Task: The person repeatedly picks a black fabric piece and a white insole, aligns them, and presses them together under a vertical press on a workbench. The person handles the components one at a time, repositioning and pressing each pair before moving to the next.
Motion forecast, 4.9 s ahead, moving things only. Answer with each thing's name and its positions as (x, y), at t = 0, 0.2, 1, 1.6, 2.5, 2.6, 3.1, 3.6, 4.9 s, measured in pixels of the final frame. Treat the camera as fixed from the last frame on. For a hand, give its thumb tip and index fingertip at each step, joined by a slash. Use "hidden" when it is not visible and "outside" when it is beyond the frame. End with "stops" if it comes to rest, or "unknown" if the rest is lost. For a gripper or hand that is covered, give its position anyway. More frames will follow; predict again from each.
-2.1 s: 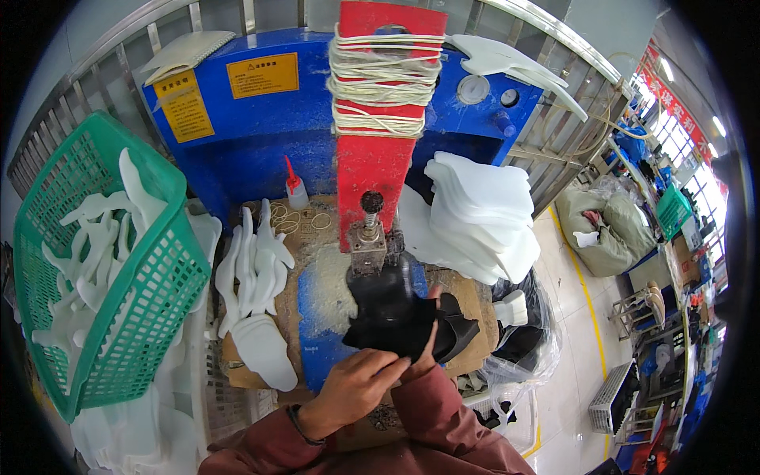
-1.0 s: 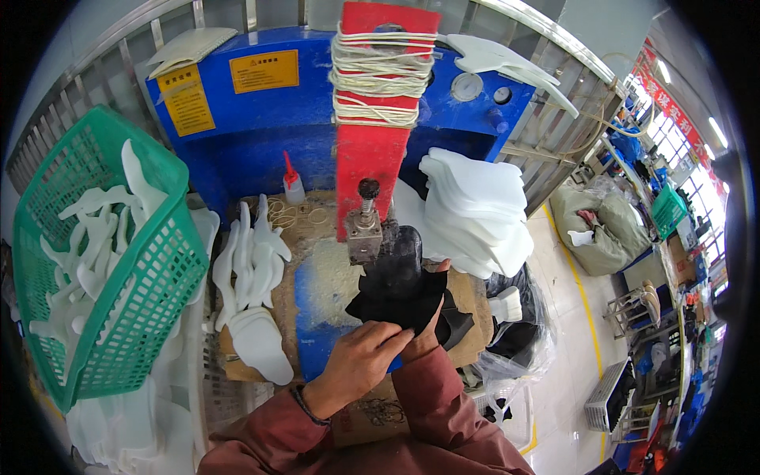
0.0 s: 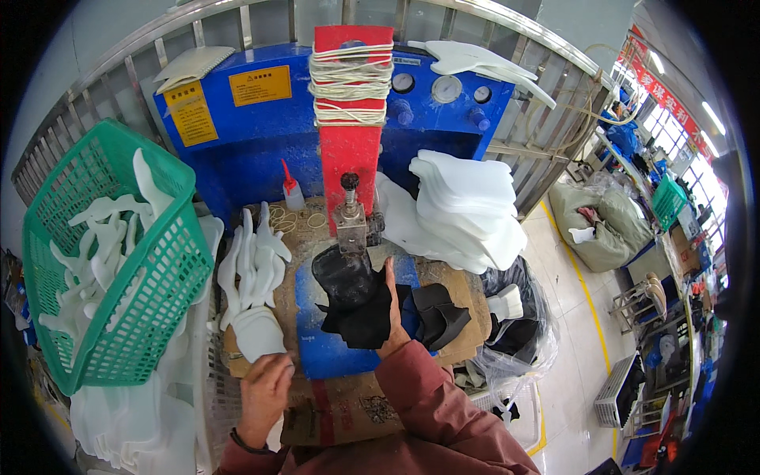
black fabric shoe piece: (356, 302) (367, 308) (524, 424) (511, 407) (420, 379) (421, 380) (417, 378) (407, 371) (397, 365)
white foam tongue-shaped pad: (259, 334) (259, 334) (236, 337) (255, 343) (396, 373) (395, 374) (392, 368) (392, 364) (383, 338)
left hand: (288, 370)/(290, 355) (257, 360)/(256, 346) (225, 324)/(222, 310) (229, 326)/(230, 318) (373, 352)/(373, 343) (371, 350)/(371, 342) (371, 346)/(371, 336) (374, 338)/(370, 327) (384, 361)/(390, 343)
right hand: (388, 260)/(339, 260) (405, 262)/(352, 265) (550, 409)/(534, 412) (542, 387)/(502, 373) (426, 360)/(419, 354) (426, 360)/(420, 355) (425, 356)/(424, 360) (419, 363)/(414, 355) (394, 370)/(379, 345)

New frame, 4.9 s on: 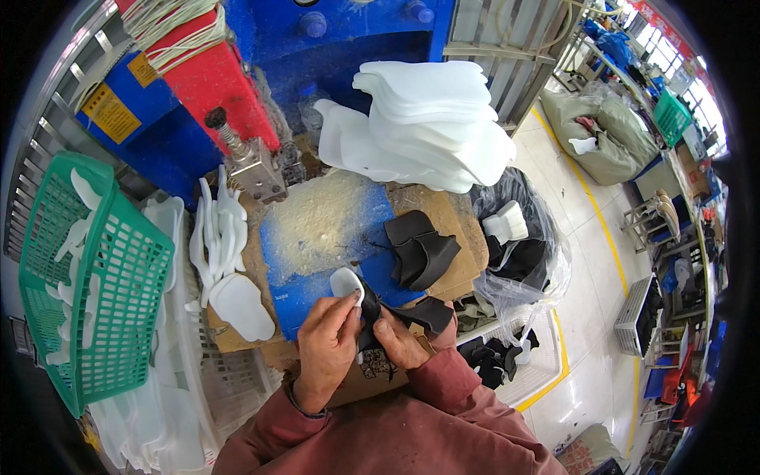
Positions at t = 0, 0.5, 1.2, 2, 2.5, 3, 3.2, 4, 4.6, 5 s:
black fabric shoe piece: (373, 316) (380, 315) (429, 336) (439, 331) (426, 335) (399, 332) (410, 351) (543, 386) hidden hidden
black fabric shoe piece: (420, 249) (420, 249) (420, 249) (420, 249) (420, 249) (420, 249) (420, 249) (420, 249) (417, 238) (383, 283)
white foam tongue-shaped pad: (348, 289) (348, 287) (398, 293) (398, 304) (390, 305) (357, 320) (365, 307) (535, 367) hidden hidden
left hand: (356, 314)/(357, 293) (363, 315)/(365, 292) (346, 302)/(342, 292) (356, 305)/(354, 307) (352, 309)/(354, 307) (339, 319)/(314, 284) (382, 343)/(350, 271) (460, 374)/(472, 349) (394, 339)/(396, 317) (380, 297)/(370, 267)
right hand: (370, 323)/(355, 293) (363, 329)/(361, 287) (446, 289)/(409, 285) (452, 291)/(408, 287) (431, 301)/(401, 295) (394, 316)/(372, 300) (390, 346)/(352, 315) (537, 357)/(534, 363) (426, 262)/(427, 240) (418, 293)/(402, 265)

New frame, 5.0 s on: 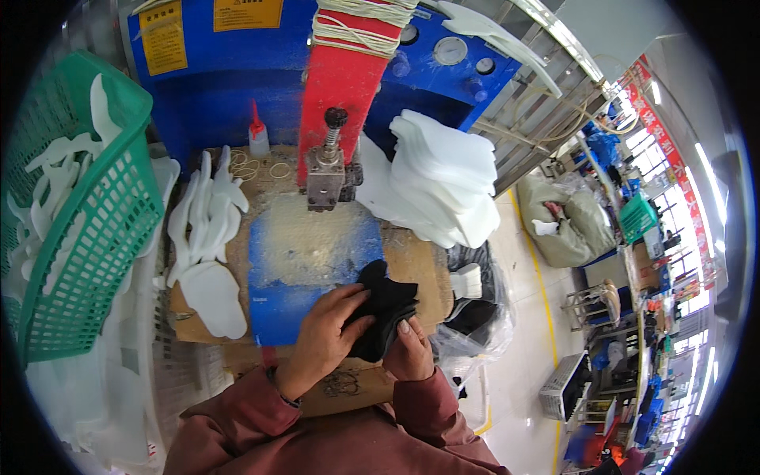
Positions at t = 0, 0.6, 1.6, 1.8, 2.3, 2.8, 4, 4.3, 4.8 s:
black fabric shoe piece: (382, 309) (361, 331) (341, 367) (341, 362) (332, 347) (316, 331) (328, 294) (352, 292) (360, 295)
left hand: (370, 321)/(367, 293) (347, 348)/(336, 313) (357, 408)/(343, 367) (342, 392)/(339, 373) (287, 343)/(285, 335) (332, 370)/(338, 357) (342, 346)/(356, 333) (338, 349)/(354, 335) (362, 358)/(377, 341)
right hand: (402, 324)/(389, 297) (363, 352)/(360, 324) (331, 390)/(343, 358) (332, 384)/(340, 356) (386, 354)/(382, 339) (349, 343)/(323, 338) (370, 310)/(323, 301) (366, 314)/(323, 304) (401, 296)/(342, 282)

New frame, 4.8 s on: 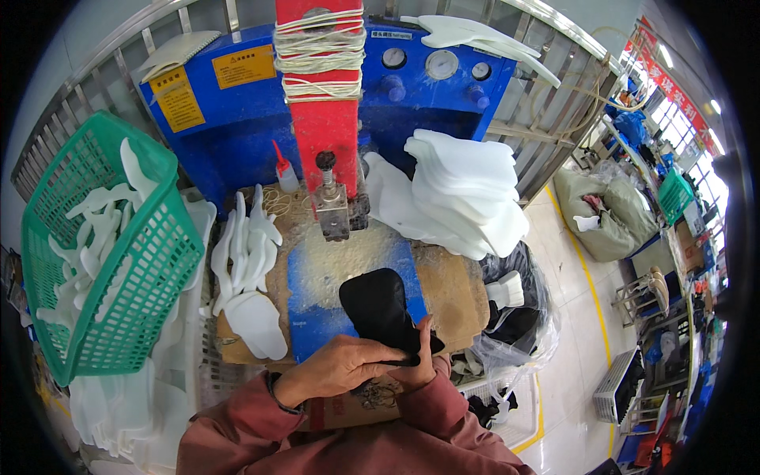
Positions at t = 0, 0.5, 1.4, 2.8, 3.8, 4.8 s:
black fabric shoe piece: (382, 313) (378, 287) (365, 266) (337, 289) (376, 289) (349, 294)
left hand: (389, 373)/(404, 356) (381, 346)/(380, 325) (371, 316)/(381, 295) (349, 351)/(362, 334) (382, 356)/(394, 337) (361, 357)/(375, 337)
right hand: (428, 312)/(373, 302) (422, 270)/(369, 261) (411, 228)/(357, 215) (371, 261)/(320, 263) (430, 269)/(370, 256) (395, 272)/(340, 267)

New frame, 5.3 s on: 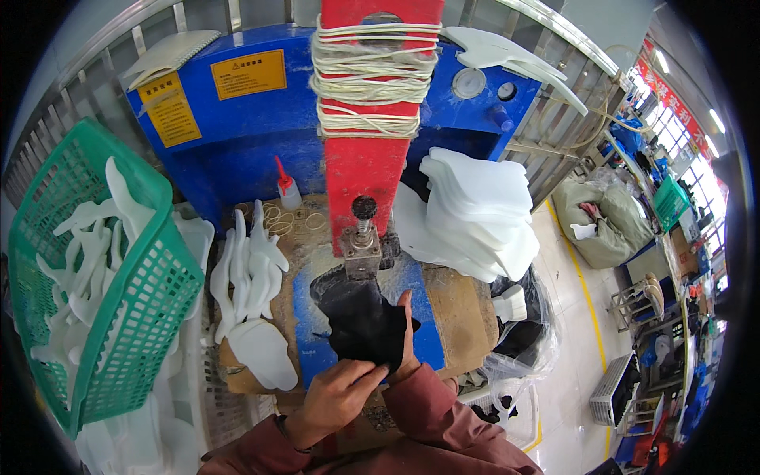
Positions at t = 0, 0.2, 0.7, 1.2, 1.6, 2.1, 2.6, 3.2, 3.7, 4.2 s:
black fabric shoe piece: (360, 318) (359, 302) (387, 308) (378, 299) (400, 301) (362, 321) (424, 352) (544, 432) (552, 408) (416, 369)
left hand: (374, 383)/(388, 366) (365, 364)/(377, 351) (388, 362)/(403, 345) (382, 355)/(396, 337) (400, 361)/(414, 342) (375, 386)/(389, 368) (277, 389)/(280, 375) (283, 377)/(286, 366) (237, 344)/(234, 330) (245, 328)/(241, 318)
right hand: (407, 289)/(346, 290) (399, 268)/(339, 273) (434, 269)/(377, 262) (425, 257)/(365, 251) (449, 264)/(392, 251) (401, 287)/(349, 287) (467, 326)/(427, 323) (570, 415)/(555, 407) (531, 385)/(524, 383) (440, 358)/(422, 350)

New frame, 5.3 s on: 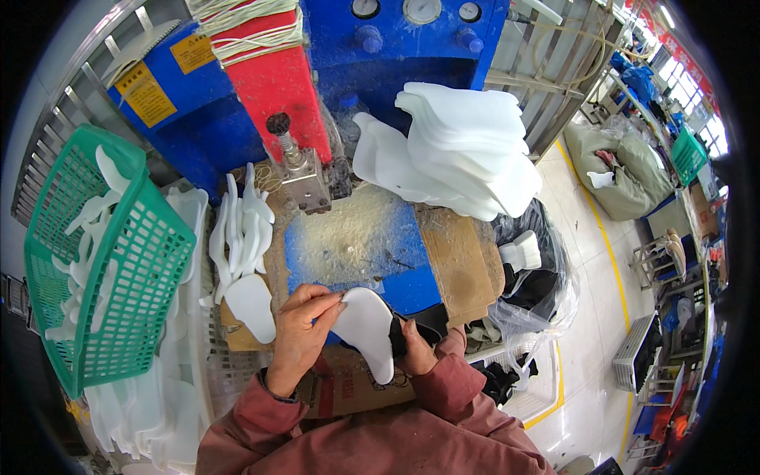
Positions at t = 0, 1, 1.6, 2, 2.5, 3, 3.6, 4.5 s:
black fabric shoe piece: (404, 332) (392, 333) (405, 335) (416, 332) (444, 338) (447, 338) (457, 324) (406, 386)
white foam tongue-shaped pad: (367, 329) (363, 330) (363, 325) (362, 313) (405, 321) (410, 322) (424, 314) (394, 317)
left hand: (340, 307)/(339, 294) (335, 305)/(331, 289) (369, 334)/(373, 316) (376, 339)/(386, 309) (371, 334)/(370, 330) (378, 328)/(379, 333) (384, 327)/(380, 320) (423, 333)/(402, 290)
right hand: (408, 315)/(366, 308) (394, 331)/(365, 310) (389, 341)/(366, 309) (377, 344)/(371, 311) (461, 313)/(403, 300) (465, 314)/(413, 302) (459, 304)/(430, 296) (434, 352)/(400, 339)

